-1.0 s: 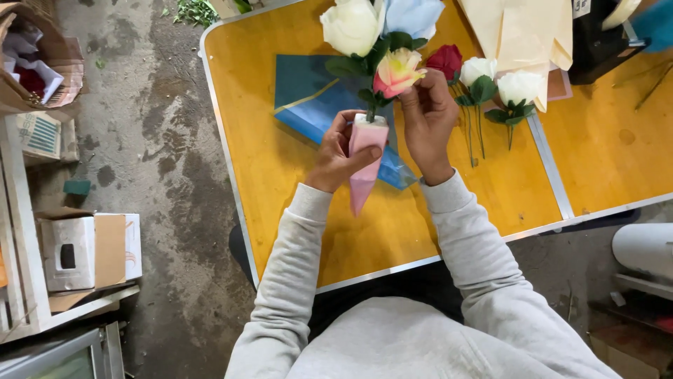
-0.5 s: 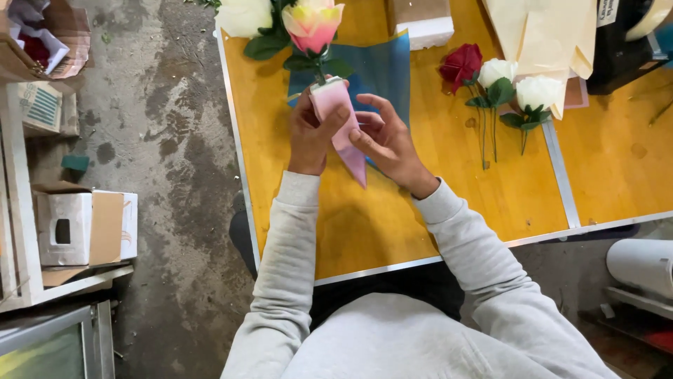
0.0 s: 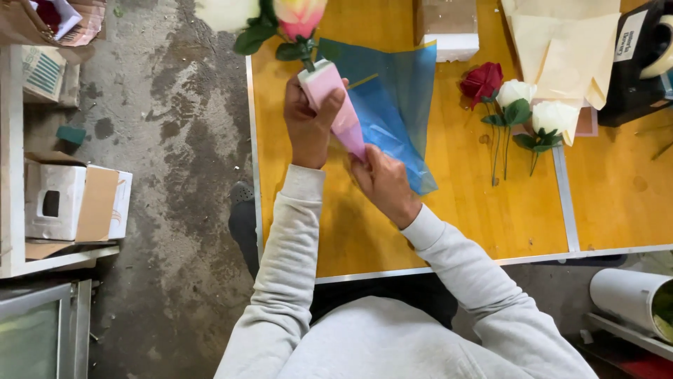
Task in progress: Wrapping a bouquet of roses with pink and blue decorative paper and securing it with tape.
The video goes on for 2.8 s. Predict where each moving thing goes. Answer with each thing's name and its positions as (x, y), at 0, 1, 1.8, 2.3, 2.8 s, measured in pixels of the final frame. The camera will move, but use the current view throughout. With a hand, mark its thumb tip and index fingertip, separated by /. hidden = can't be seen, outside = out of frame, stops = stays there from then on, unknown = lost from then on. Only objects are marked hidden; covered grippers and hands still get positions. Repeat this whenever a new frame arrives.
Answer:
rose bouquet in pink paper cone: (313, 63) (369, 95) (371, 95) (381, 90) (388, 97)
blue wrapping paper sleeve: (385, 103) (408, 119) (404, 121) (403, 120) (398, 122)
left hand: (343, 89)/(317, 70) (391, 115)/(378, 105) (391, 117)/(378, 105) (401, 118)/(387, 103) (403, 125)/(390, 106)
right hand: (353, 160)/(360, 157) (397, 204)/(399, 200) (396, 203)/(397, 202) (400, 198)/(402, 194) (402, 198)/(404, 196)

